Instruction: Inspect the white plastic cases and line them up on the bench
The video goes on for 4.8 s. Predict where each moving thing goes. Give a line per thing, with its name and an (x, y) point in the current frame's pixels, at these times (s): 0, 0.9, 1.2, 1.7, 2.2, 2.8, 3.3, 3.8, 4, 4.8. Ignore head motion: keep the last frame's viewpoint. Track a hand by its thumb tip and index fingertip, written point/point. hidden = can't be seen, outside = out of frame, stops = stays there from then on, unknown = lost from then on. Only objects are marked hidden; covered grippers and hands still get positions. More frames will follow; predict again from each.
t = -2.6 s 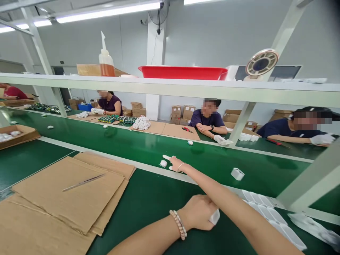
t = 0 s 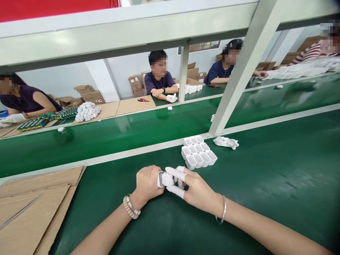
white plastic case: (160, 179) (159, 181) (159, 181) (228, 185) (204, 147) (191, 126) stops
small circuit board with white cap: (167, 179) (165, 180) (161, 179) (155, 168) hidden hidden hidden hidden hidden hidden
left hand: (161, 176)/(160, 177) (164, 178)/(162, 176) (160, 178)/(161, 176) (162, 166)/(160, 166) unknown
right hand: (170, 185)/(163, 171) (170, 186)/(168, 166) (163, 201)/(161, 177) (192, 161)/(185, 148) (250, 139)/(248, 139) (248, 144)/(242, 143) (245, 144)/(240, 143) (244, 144)/(238, 145) (243, 145)/(237, 143) (241, 142)/(234, 140)

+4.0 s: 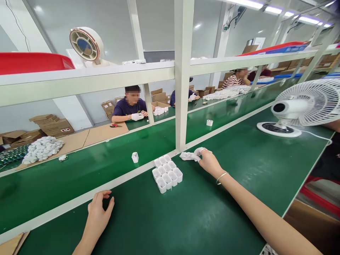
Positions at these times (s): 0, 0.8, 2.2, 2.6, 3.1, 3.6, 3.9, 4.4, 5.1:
right hand: (200, 157)/(196, 156) (198, 155)/(193, 154) (196, 154)/(198, 159) (196, 155)/(196, 158) (196, 155)/(196, 160) (198, 157)/(194, 156) (196, 156)/(195, 157) (197, 157)/(197, 160) (199, 155)/(202, 161)

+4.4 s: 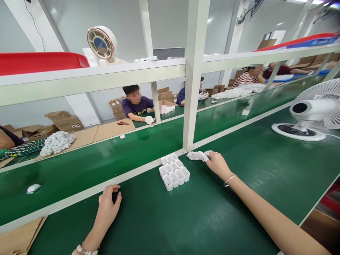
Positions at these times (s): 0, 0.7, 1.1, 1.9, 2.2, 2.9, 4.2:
right hand: (205, 157)/(205, 161) (207, 156)/(211, 161) (204, 155)/(206, 156) (207, 155)/(204, 152) (205, 153)/(203, 154) (208, 156)/(203, 151) (205, 152)/(205, 146)

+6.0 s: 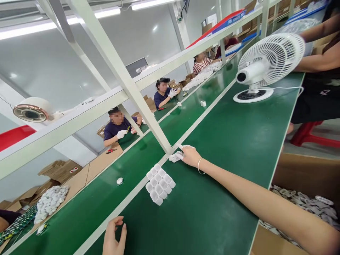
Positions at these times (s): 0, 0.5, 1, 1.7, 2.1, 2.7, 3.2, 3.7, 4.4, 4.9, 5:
white plastic case: (156, 198) (154, 201) (144, 225) (135, 226) (139, 233) (143, 246) (140, 249) (139, 249) stops
small circuit board with white cap: (120, 181) (120, 181) (120, 181) (118, 180) (134, 220) (133, 249) (132, 250) (131, 249) (139, 246) (135, 251) (136, 249)
left hand: (125, 222)/(122, 219) (155, 210)/(154, 205) (142, 235)/(141, 224) (138, 238)/(132, 224) (142, 237)/(136, 221) (145, 244)/(145, 235) (143, 243)/(144, 240) (142, 241)/(143, 237) (143, 243)/(145, 237) (145, 245)/(140, 226) (145, 245)/(138, 223)
right hand: (182, 156)/(180, 154) (178, 152)/(176, 146) (133, 177)/(132, 171) (120, 182)/(121, 177) (144, 224)/(140, 208) (148, 250)/(135, 238) (146, 254)/(134, 239) (145, 254)/(134, 237) outside/(144, 239) outside/(134, 250) outside/(136, 253)

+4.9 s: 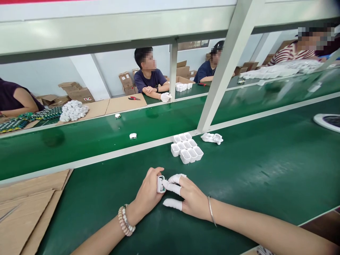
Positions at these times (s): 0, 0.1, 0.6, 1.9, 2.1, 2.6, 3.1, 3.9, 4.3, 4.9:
white plastic case: (161, 184) (162, 183) (242, 199) (165, 127) (166, 129) (209, 118) stops
small circuit board with white cap: (162, 184) (162, 183) (171, 185) hidden hidden hidden hidden hidden hidden hidden
white plastic case: (175, 149) (175, 149) (175, 149) (166, 175) (167, 177) (162, 171) (156, 180) (159, 184) stops
small circuit board with white cap: (133, 136) (133, 136) (133, 136) (133, 136) (133, 136) (136, 131) (155, 180) (167, 183) (166, 184) (164, 183)
left hand: (162, 184)/(164, 169) (161, 183)/(163, 166) (173, 191)/(166, 163) (166, 186)/(167, 174) (166, 188)/(167, 174) (163, 181)/(163, 169) (157, 178)/(154, 175) (159, 181)/(162, 174) (159, 182)/(163, 176) (159, 180)/(162, 179)
right hand: (166, 201)/(161, 183) (165, 201)/(161, 186) (169, 195)/(168, 180) (173, 129)/(174, 127) (170, 125)/(172, 122) (156, 129)/(159, 127) (171, 185)/(168, 166) (172, 194)/(166, 176) stops

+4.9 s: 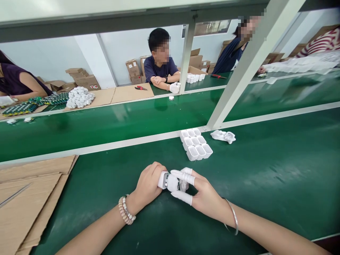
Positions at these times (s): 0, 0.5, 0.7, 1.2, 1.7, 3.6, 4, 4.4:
white plastic case: (163, 180) (163, 180) (164, 180) (162, 179) (159, 176) hidden (146, 128) (146, 126)
small circuit board with white cap: (172, 183) (172, 182) (172, 182) (171, 181) (168, 177) hidden (149, 126) (148, 125)
right hand: (175, 193)/(170, 174) (175, 191)/(170, 172) (175, 190)/(170, 172) (173, 191)/(180, 182) (176, 192)/(172, 177) (165, 180)/(172, 182) (169, 177)/(175, 173) (179, 174)/(181, 171)

